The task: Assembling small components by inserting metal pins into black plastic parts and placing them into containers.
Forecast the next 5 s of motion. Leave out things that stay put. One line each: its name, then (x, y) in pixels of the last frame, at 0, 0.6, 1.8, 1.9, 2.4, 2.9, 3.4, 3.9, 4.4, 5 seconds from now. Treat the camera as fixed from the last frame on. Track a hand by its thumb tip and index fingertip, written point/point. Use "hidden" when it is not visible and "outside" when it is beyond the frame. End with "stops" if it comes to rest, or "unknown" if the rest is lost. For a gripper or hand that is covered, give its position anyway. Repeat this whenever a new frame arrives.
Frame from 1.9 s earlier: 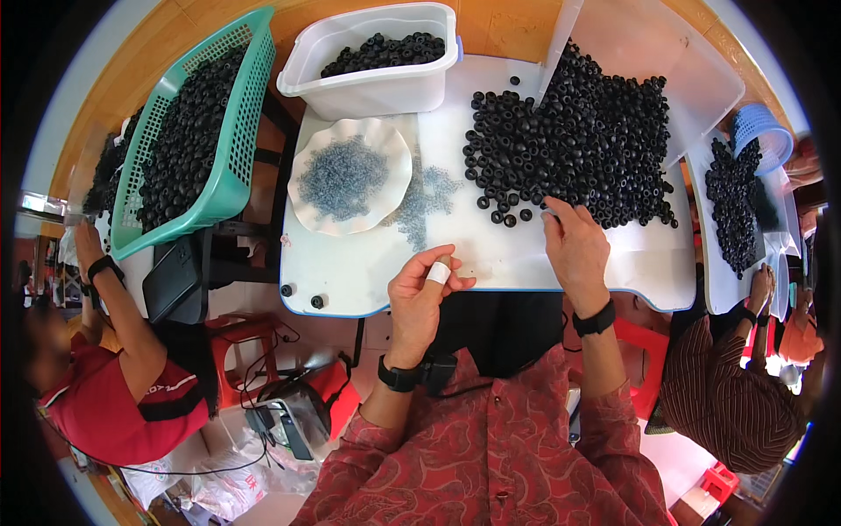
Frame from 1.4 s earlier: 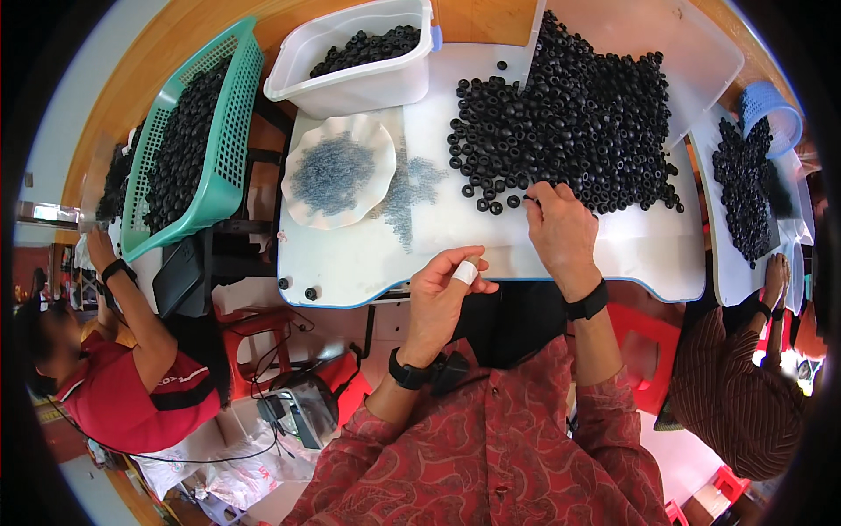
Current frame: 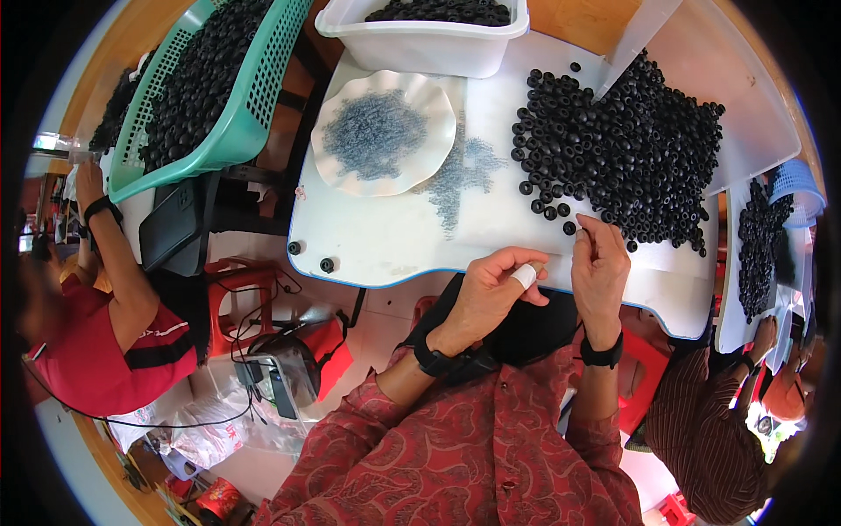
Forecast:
round black plastic shell: (569, 227) (567, 223) (492, 246) (488, 246) (480, 251) (478, 250) (478, 247) (483, 249) (487, 255) (481, 253)
small black plastic insert: (581, 227) (577, 233) (514, 260) (516, 255) (511, 201) hidden hidden hidden hidden hidden
tiny metal pin: hidden hidden hidden hidden hidden hidden (511, 208) (489, 250) stops
left hand: (532, 270)/(546, 257) (529, 269)/(544, 256) (480, 250)/(489, 232) (477, 251)/(487, 233) (469, 259)/(480, 233) (468, 256)/(479, 228) (463, 253)/(476, 231) (470, 256)/(482, 233) (478, 259)/(489, 241) (465, 253)/(483, 237)
right hand: (585, 235)/(583, 221) (572, 235)/(575, 224) (517, 267)/(514, 238) (520, 263)/(514, 238) (500, 201)/(506, 193) (501, 188)/(505, 188) (519, 215)/(521, 218) (501, 255)/(501, 259) (497, 256)/(502, 260) (495, 253)/(495, 256)

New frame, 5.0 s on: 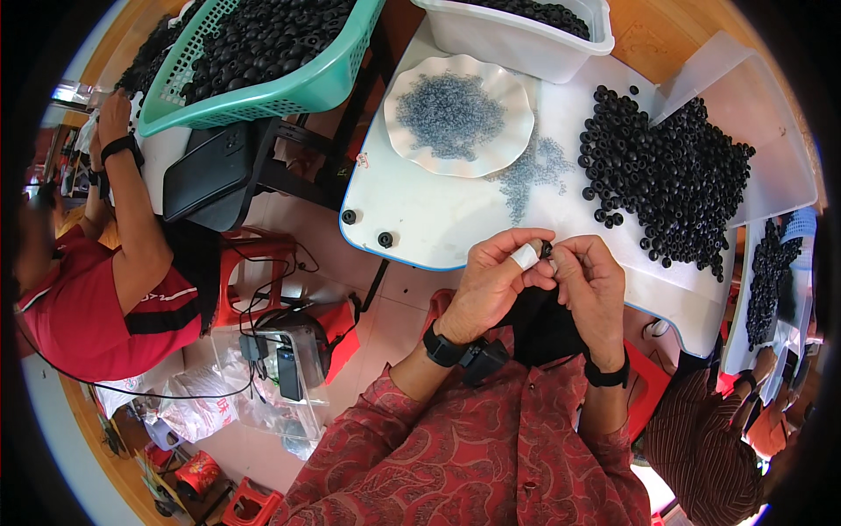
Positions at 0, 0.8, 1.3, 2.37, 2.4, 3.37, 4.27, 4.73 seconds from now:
round black plastic shell: (545, 249) (553, 253) (557, 256) stops
small black plastic insert: hidden (585, 264) (579, 265) (587, 243) (586, 241) (573, 258) stops
left hand: (532, 246)/(548, 234) (538, 250)/(554, 236) (544, 256)/(561, 239) stops
right hand: (562, 251)/(559, 253) (598, 264)/(579, 240) (590, 269)/(580, 254) (589, 250)/(587, 235) (589, 247)/(587, 234) (577, 265)/(573, 252) unknown

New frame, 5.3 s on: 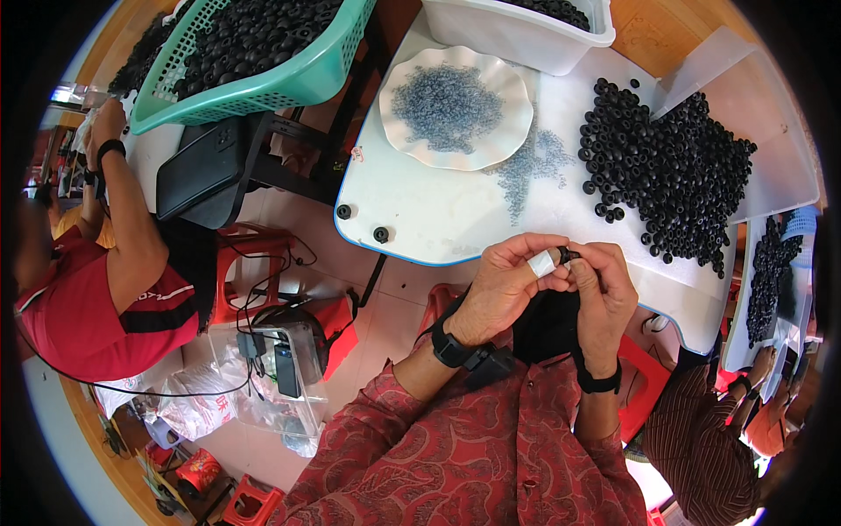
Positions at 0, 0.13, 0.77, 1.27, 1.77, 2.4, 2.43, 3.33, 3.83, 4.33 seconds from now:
left hand: (551, 256)/(563, 239) (549, 256)/(562, 240) (549, 255)/(562, 243) (554, 260)/(565, 254) (554, 262)/(564, 254) (555, 264)/(568, 253) (555, 265)/(569, 253) (566, 268)/(570, 257) (563, 271)/(568, 260) (559, 270)/(568, 258)
right hand: (577, 261)/(575, 247) (575, 261)/(575, 247) (573, 263)/(577, 249) (574, 271)/(574, 259) (569, 274)/(572, 262) (578, 270)/(580, 261) (578, 270)/(581, 261) (570, 277)/(575, 268) stops

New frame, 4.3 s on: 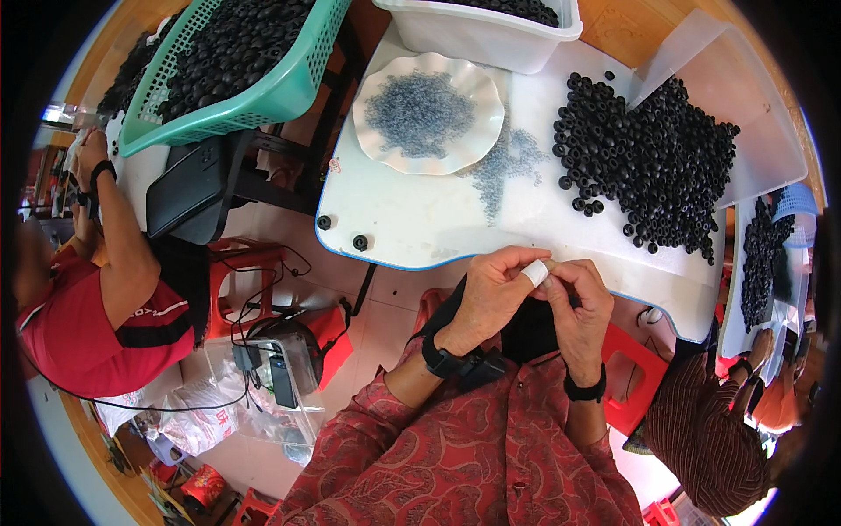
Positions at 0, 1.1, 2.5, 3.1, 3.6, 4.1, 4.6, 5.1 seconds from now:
right hand: (549, 278)/(551, 268) (550, 279)/(551, 264) (530, 276)/(546, 241) (544, 279)/(571, 239) (547, 278)/(552, 257) (555, 280)/(556, 269) (561, 276)/(565, 261) (553, 276)/(558, 263)

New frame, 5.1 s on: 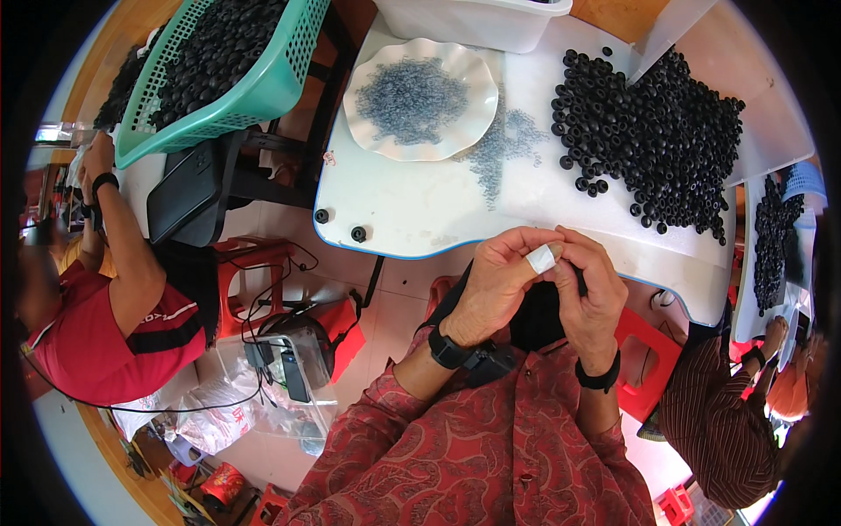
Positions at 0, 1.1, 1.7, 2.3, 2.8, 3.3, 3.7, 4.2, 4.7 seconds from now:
left hand: (549, 249)/(558, 237) (540, 263)/(555, 237) (536, 265)/(551, 241) (548, 261)/(565, 246) (553, 259)/(568, 246) (540, 254)/(564, 228) (529, 247)/(542, 222) (545, 258)/(556, 231) (550, 262)/(556, 234)
right hand: (558, 260)/(562, 246) (516, 274)/(560, 217) (513, 273)/(558, 217) (527, 261)/(555, 223) (533, 256)/(552, 226) (522, 281)/(576, 222) (543, 270)/(556, 233) (566, 258)/(568, 237) (574, 254)/(569, 243)

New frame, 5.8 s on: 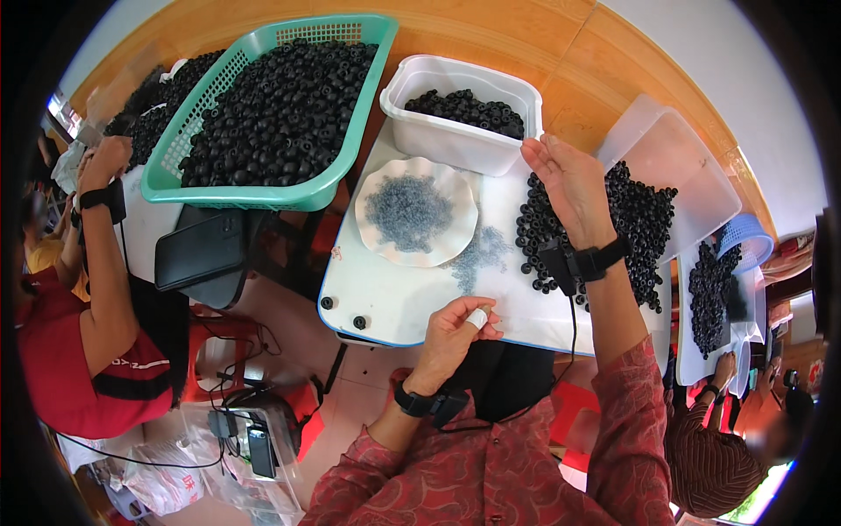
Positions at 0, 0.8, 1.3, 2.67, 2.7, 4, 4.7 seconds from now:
small black plastic part: hidden (577, 300) (569, 279) (562, 285) (564, 286) (551, 340) (558, 334)
left hand: (484, 312)/(494, 303) (484, 315)/(494, 306) (481, 317)/(491, 307) (481, 314)/(490, 305) (481, 313)/(490, 304) (539, 345)/(543, 335) (535, 321)/(542, 310)
right hand: (554, 139)/(539, 140) (579, 309)/(582, 299) (565, 286)/(570, 269) (561, 291)/(566, 285) (563, 292)/(568, 287) (551, 349)/(552, 332) (558, 338)/(557, 328)

